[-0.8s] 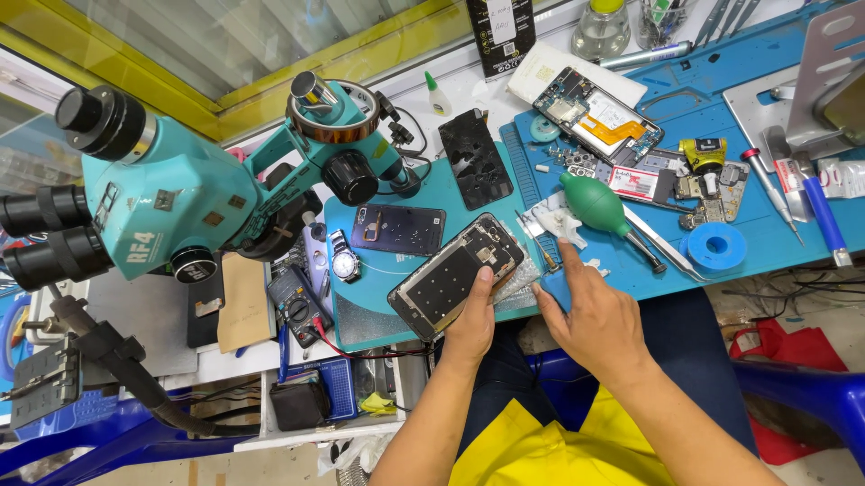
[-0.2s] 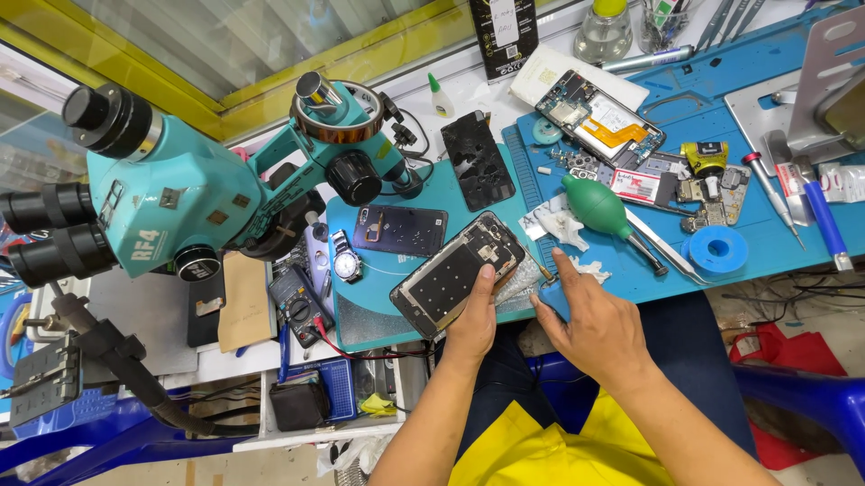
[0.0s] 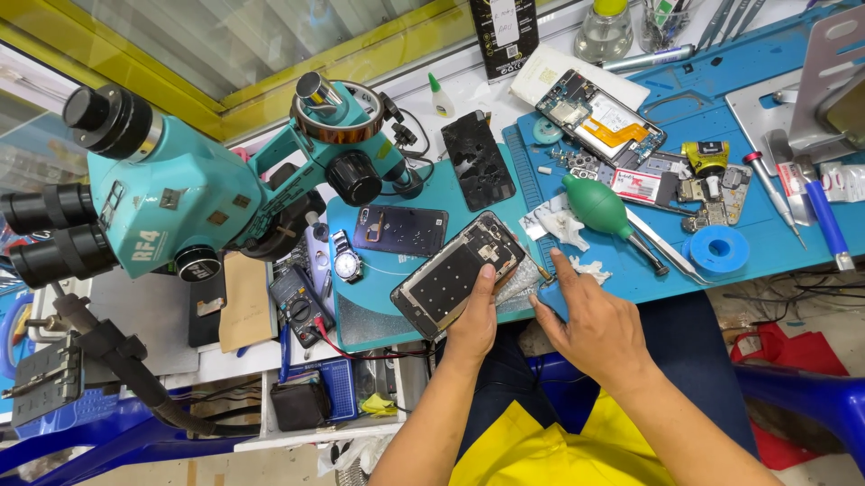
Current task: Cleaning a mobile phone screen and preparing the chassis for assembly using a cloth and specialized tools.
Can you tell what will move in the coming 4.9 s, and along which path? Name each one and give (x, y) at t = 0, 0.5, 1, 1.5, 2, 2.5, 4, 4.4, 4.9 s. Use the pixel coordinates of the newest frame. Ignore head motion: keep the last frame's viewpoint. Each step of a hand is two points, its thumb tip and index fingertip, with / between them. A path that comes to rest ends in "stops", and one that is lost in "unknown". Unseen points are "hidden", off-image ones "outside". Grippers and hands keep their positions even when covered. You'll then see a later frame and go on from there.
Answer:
left hand: (489, 274)/(483, 257) (490, 271)/(487, 257) (494, 271)/(485, 251) (483, 264)/(467, 239) (487, 266)/(473, 242) (479, 275)/(470, 257) (492, 274)/(486, 256) (496, 271)/(492, 254) (489, 271)/(483, 252)

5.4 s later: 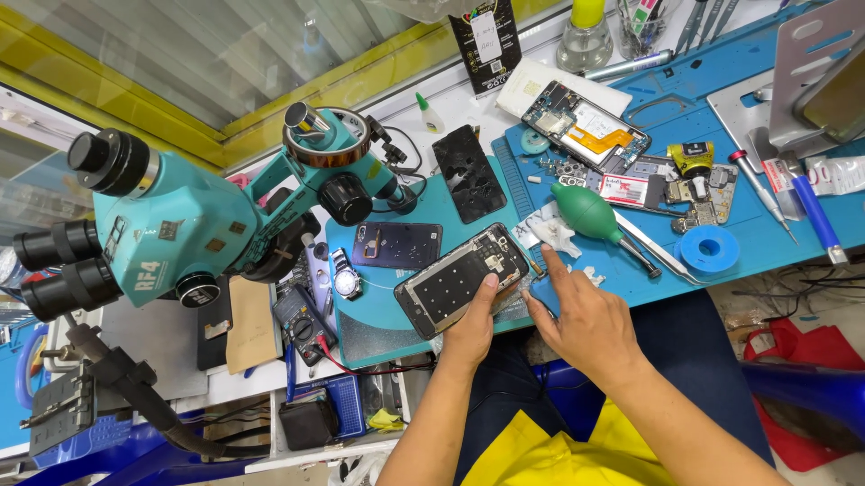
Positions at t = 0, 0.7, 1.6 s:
black phone chassis with silver frame: (461, 279) (463, 279) (446, 270)
blue squeeze bottle with needle tip: (549, 294) (550, 293) (595, 281)
left hand: (493, 283)/(486, 265) (496, 282)/(489, 262) (477, 268)/(468, 251)
right hand: (528, 296)/(541, 247) (529, 294)/(542, 247) (576, 277)/(587, 242)

